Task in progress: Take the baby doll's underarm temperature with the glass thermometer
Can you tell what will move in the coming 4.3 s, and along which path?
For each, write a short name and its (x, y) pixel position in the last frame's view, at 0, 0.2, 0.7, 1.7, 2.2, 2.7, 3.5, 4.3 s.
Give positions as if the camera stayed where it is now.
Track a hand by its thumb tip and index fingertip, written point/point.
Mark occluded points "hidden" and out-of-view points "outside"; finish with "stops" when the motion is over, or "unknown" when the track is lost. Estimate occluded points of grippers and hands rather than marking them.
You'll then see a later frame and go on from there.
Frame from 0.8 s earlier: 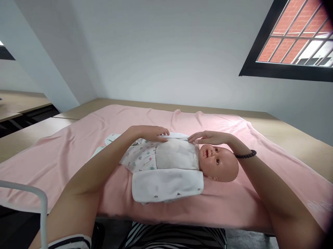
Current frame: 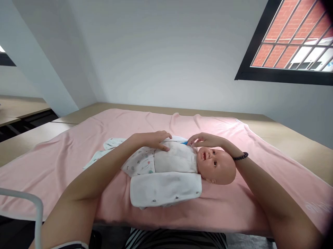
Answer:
glass thermometer with blue cap: (184, 143) (185, 143) (187, 140) (190, 118) (299, 26) (265, 82) (204, 137) (205, 139)
left hand: (170, 150)/(172, 140) (170, 150)/(172, 140) (170, 146)/(172, 140) (163, 117)/(163, 119) unknown
right hand: (193, 146)/(188, 145) (193, 142)/(193, 142) (194, 139)/(193, 138) (216, 119)/(218, 117) outside/(328, 45) (277, 82)/(278, 87) (211, 138)/(213, 136) (203, 147)/(194, 143)

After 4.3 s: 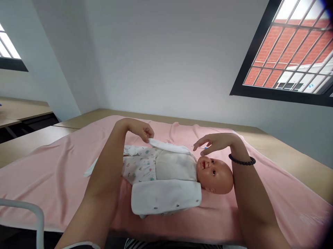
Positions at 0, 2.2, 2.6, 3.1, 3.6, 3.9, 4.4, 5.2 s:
right hand: (203, 156)/(194, 152) (204, 170)/(202, 171) (203, 168)/(197, 169) (195, 164)/(191, 166) (193, 160)/(192, 163) (190, 156)/(193, 158) (195, 161)/(194, 163) (195, 163)/(192, 165)

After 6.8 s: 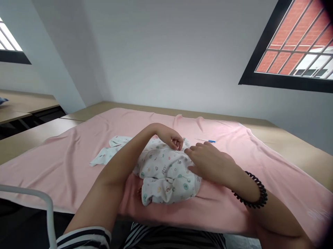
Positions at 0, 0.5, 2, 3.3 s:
left hand: (174, 152)/(179, 152) (170, 150)/(175, 154) (172, 154)/(173, 153) (158, 151)/(162, 151)
right hand: (191, 165)/(190, 160) (184, 183)/(182, 168) (181, 183)/(177, 163) (151, 192)/(162, 165)

